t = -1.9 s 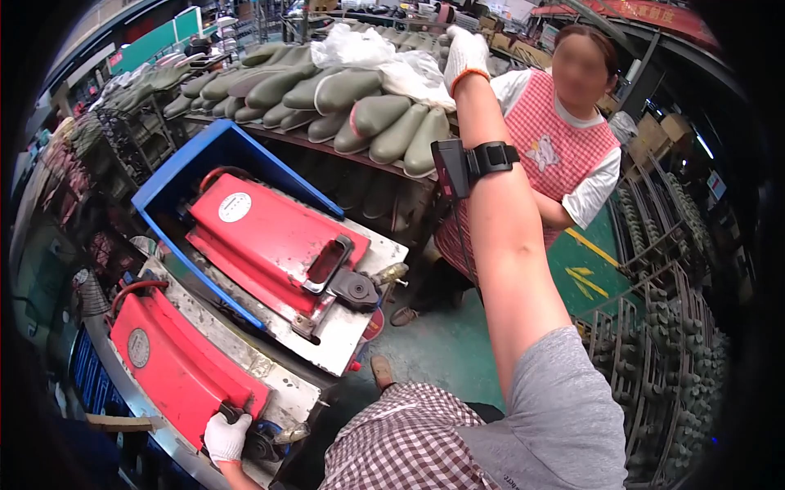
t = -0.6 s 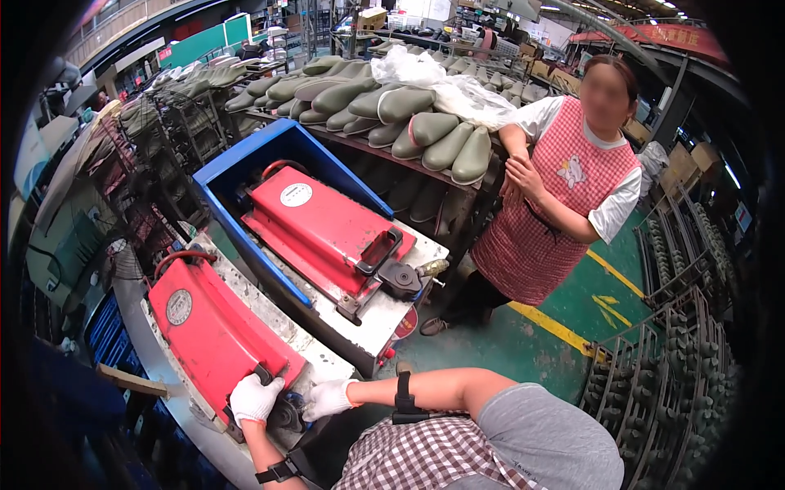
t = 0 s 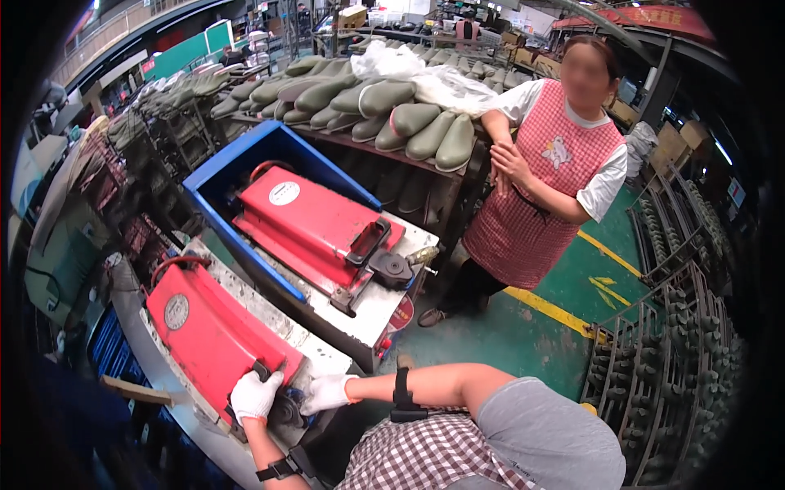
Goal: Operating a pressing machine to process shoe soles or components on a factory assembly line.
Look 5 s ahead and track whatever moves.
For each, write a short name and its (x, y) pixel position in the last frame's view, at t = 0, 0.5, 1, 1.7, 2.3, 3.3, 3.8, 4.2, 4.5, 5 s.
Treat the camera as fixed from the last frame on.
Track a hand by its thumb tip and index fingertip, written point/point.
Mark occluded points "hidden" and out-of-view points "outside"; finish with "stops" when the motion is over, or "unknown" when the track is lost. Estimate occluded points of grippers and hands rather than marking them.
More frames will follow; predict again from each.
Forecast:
red press lid: (215, 337) (214, 338) (220, 341) (188, 329) (158, 305) stops
press locking lever: (307, 399) (306, 401) (314, 424) (305, 444) stops
black shoe on last: hidden hidden hidden hidden (217, 380) outside outside outside hidden hidden
black shoe on last: hidden hidden hidden hidden hidden hidden outside outside (220, 453) (193, 357)
left hand: (280, 374)/(266, 385) (286, 372)/(270, 382) (290, 368)/(275, 379) (199, 363)/(167, 336) (246, 452)/(230, 439) outside outside outside (272, 481)/(264, 464) (131, 393)/(90, 379)
right hand: (304, 413)/(316, 404) (304, 408)/(322, 408) (318, 440)/(335, 437) (255, 388)/(255, 366) (237, 383)/(234, 370) (284, 405)/(278, 401) (285, 406)/(284, 402) (281, 422)/(272, 417) (262, 460)/(241, 430) (226, 374)/(213, 341)

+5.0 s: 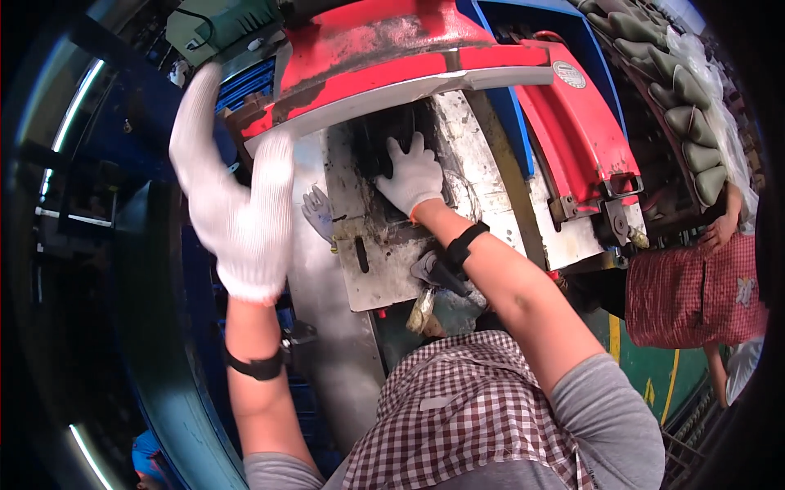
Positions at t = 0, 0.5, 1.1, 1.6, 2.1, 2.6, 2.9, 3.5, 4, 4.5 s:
red press lid: (386, 55) (410, 88) (404, 140) stops
red press lid: (583, 129) (583, 129) (583, 129) (583, 129) (583, 129) (564, 124) (579, 110) (588, 44) stops
press locking lever: (422, 311) (422, 311) (419, 312) (486, 282) stops
press locking lever: (637, 236) (637, 236) (637, 236) (637, 236) (618, 227) (598, 260) (601, 259) (607, 259) stops
black shoe on last: (395, 141) (431, 176) hidden hidden hidden hidden hidden hidden hidden hidden
black shoe on last: hidden hidden hidden hidden hidden hidden hidden (584, 130) (406, 255) (286, 358)
left hand: (285, 130)/(214, 79) (394, 42)/(377, 23) (446, 222)/(428, 217) (441, 222)/(422, 215) (494, 191)/(496, 183) (593, 216)/(609, 186) (631, 171)/(652, 138) (616, 103)/(588, 47) (417, 309)/(415, 268) (277, 354)/(282, 350)
right hand: (384, 181)/(394, 141) (466, 246)/(464, 239) (399, 298)/(388, 308) (507, 268)/(502, 271) (619, 218)/(616, 223) (589, 270)/(593, 265) (608, 213)/(614, 199) (602, 145)/(583, 146) (475, 305)/(446, 250) (456, 270)/(447, 251)

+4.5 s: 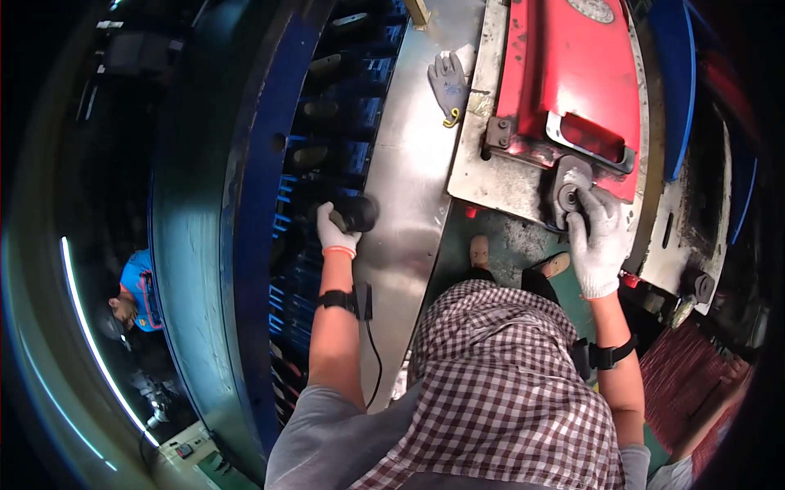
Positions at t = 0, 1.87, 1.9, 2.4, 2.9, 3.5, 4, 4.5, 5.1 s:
press locking lever: (604, 249) (604, 249) (604, 249) (604, 249) (604, 249) (604, 249) (604, 249) (604, 249) (579, 223)
press locking lever: (682, 312) (682, 312) (682, 312) hidden hidden (677, 309) (699, 316) (703, 311) (703, 311)
black shoe on last: hidden (585, 160) (614, 158) (722, 163) (712, 160) hidden hidden hidden hidden
left hand: (330, 202)/(336, 201) (545, 261)/(543, 176) (578, 254)/(568, 170) unknown
right hand: (578, 216)/(585, 192) (590, 262)/(618, 179) (614, 259)/(636, 183) (709, 189)/(724, 176) (700, 186)/(715, 175) (667, 305)/(657, 292) (693, 320)/(684, 310) (656, 292)/(648, 292) (545, 218)/(541, 206)

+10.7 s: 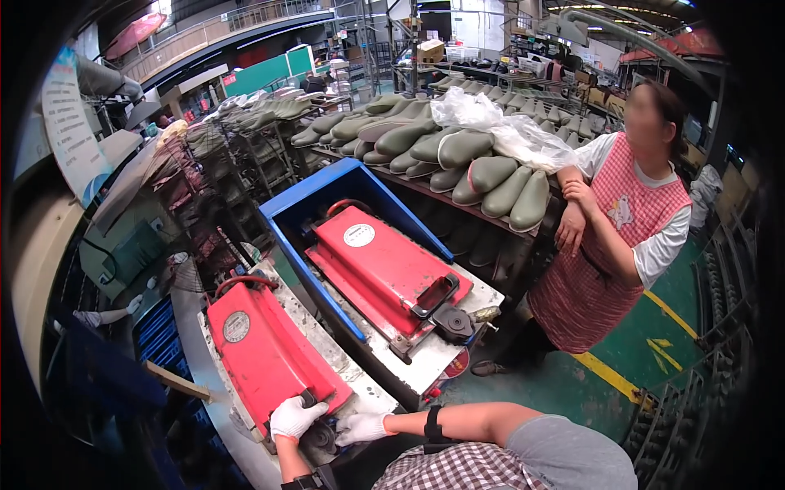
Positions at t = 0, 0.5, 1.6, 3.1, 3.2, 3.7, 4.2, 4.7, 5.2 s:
red press lid: (267, 355) (265, 356) (265, 356) (221, 349) stops
press locking lever: (342, 429) (340, 431) (345, 454) (333, 468) stops
black shoe on last: hidden hidden hidden (274, 381) (269, 399) outside hidden hidden hidden
left hand: (324, 406)/(315, 411) (324, 407)/(311, 414) (331, 404)/(313, 409) (270, 456)/(249, 438) (266, 471)/(262, 454) outside outside (303, 453)/(303, 446) outside
right hand: (338, 442)/(341, 437) (333, 440)/(342, 442) (343, 471)/(370, 471) (281, 388)/(278, 350) (281, 399)/(282, 375) (317, 446)/(297, 423) (327, 439)/(324, 433) (317, 440)/(314, 427) (318, 437)/(312, 427)

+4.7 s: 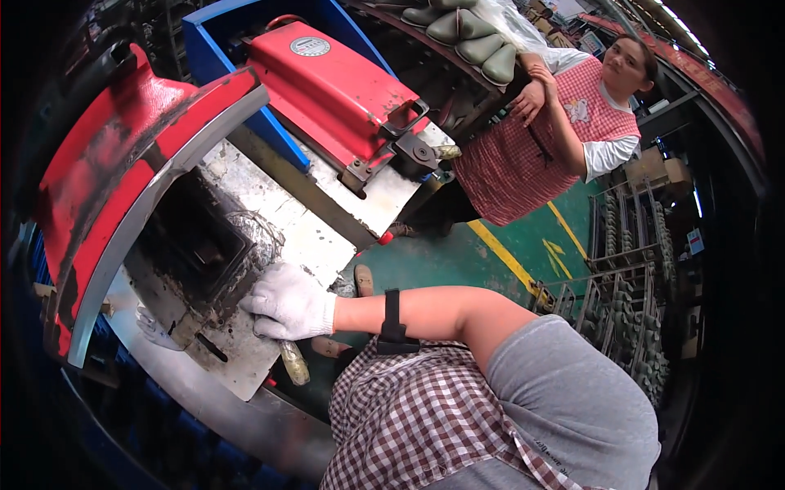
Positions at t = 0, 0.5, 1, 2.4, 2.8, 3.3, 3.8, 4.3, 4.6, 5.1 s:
red press lid: (116, 171) (116, 171) (116, 171) (188, 219) (174, 221) (173, 227) (173, 231) (168, 242) stops
press locking lever: (293, 361) (293, 361) (293, 361) (293, 361) (294, 365) (321, 302) stops
press locking lever: (445, 152) (445, 152) (445, 152) (445, 152) (445, 152) (445, 152) (436, 153) (430, 155) stops
black shoe on last: hidden outside (248, 447) hidden hidden hidden hidden hidden hidden hidden
left hand: (224, 351)/(223, 342) outside (283, 479)/(266, 434) (196, 213)/(190, 224) (261, 277)/(243, 276) (266, 274)/(244, 283) (270, 268)/(246, 278) (269, 275)/(246, 281) (269, 278)/(248, 284) (268, 276)/(245, 288)
right hand: (261, 327)/(252, 306) (263, 321)/(252, 307) (272, 395)/(226, 374) (320, 296)/(315, 299) (294, 356)/(280, 369) (331, 276)/(323, 286) (430, 139)/(432, 140) (424, 143)/(426, 152) stops

